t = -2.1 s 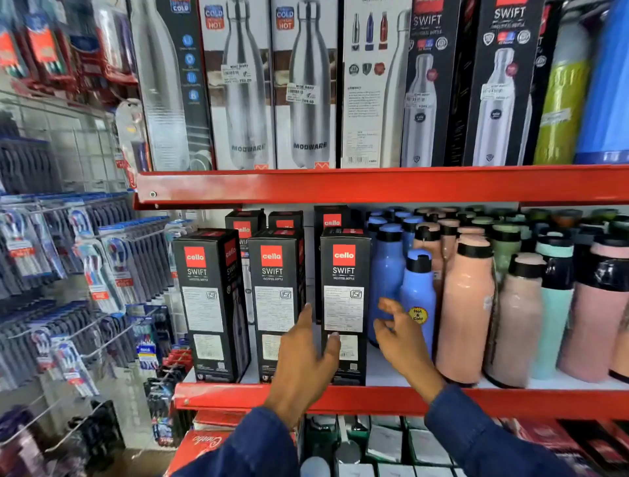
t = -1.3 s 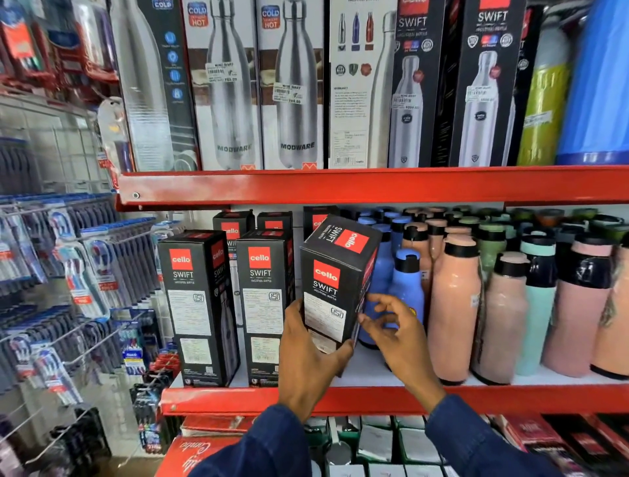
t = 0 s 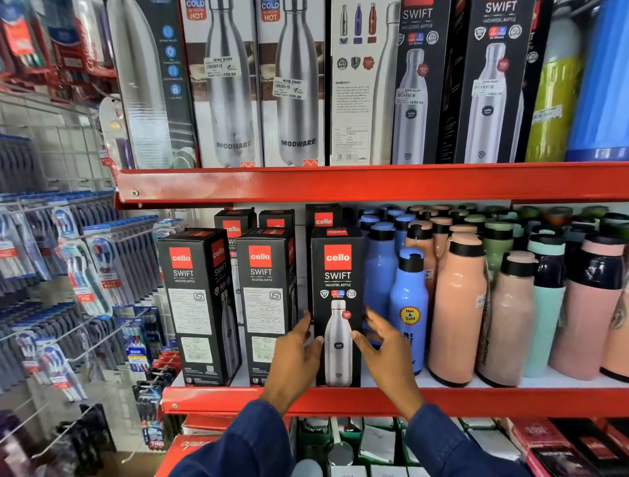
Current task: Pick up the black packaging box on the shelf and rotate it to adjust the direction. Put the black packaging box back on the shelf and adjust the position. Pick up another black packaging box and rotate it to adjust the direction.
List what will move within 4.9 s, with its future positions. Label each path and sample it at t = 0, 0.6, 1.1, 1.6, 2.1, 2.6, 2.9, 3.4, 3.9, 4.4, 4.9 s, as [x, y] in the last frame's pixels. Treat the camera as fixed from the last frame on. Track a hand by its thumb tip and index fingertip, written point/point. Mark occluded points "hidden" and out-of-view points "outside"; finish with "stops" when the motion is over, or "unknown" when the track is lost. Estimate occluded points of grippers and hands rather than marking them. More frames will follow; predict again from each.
black Cello Swift bottle box: [266, 306] [266, 306] [262, 300] [251, 285] [269, 292] [275, 306] [269, 307] stops
black Cello Swift bottle box: [200, 307] [200, 307] [200, 307] [200, 307] [200, 307] [200, 307] [200, 307] [201, 305] [183, 292] [189, 293] [212, 307]
left hand: [320, 339]/[315, 310] [251, 335]/[235, 304] [260, 333]/[242, 289] [248, 334]/[223, 277] [239, 316]/[234, 279] [250, 320]/[246, 288] [234, 330]/[237, 310] [197, 329]/[183, 287] [181, 347]/[147, 294] [161, 324]/[162, 284] [187, 322]/[180, 286]
right hand: [355, 334]/[364, 305] [284, 338]/[293, 304] [286, 324]/[280, 305] [268, 317]/[287, 288] [281, 324]/[291, 300] [287, 334]/[296, 309] [285, 327]/[285, 305] [226, 322]/[220, 291] [216, 319]/[208, 298] [196, 330]/[204, 299] [219, 336]/[230, 312]

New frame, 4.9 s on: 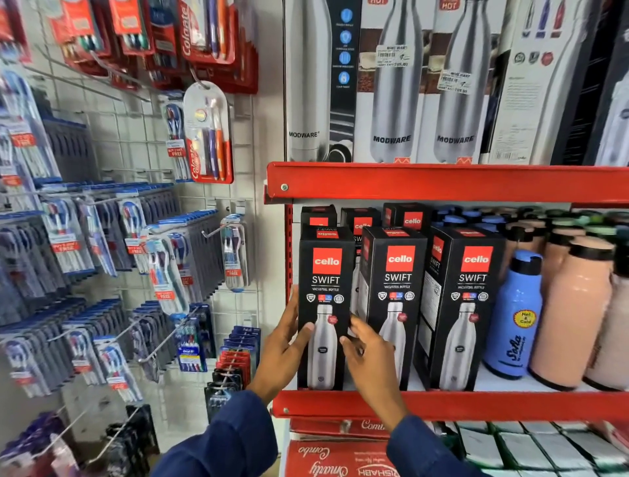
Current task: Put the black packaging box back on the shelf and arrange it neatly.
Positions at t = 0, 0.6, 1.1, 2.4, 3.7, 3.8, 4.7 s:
black Cello Swift bottle box: [393, 307] [393, 307] [393, 307] [393, 307] [380, 308] stops
left hand: [313, 324]/[299, 286] [312, 368]/[299, 340] [312, 373]/[299, 343] [367, 377]/[367, 359] [362, 374]/[356, 365] [362, 376]/[357, 367] [446, 386]/[427, 359]
right hand: [344, 338]/[348, 313] [345, 367]/[347, 344] [350, 377]/[350, 353] [418, 381]/[414, 365] [415, 390]/[407, 371] [414, 390]/[407, 372] [492, 382]/[485, 365]

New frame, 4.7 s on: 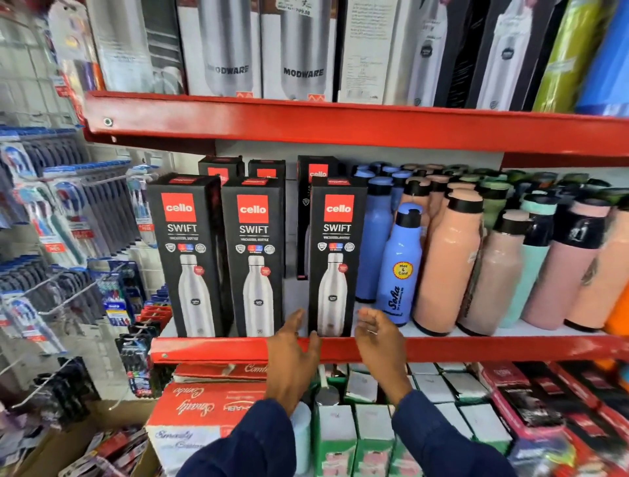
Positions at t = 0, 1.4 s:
left hand: [312, 331]/[302, 308] [302, 321]/[296, 313]
right hand: [360, 329]/[358, 313] [346, 334]/[339, 314]

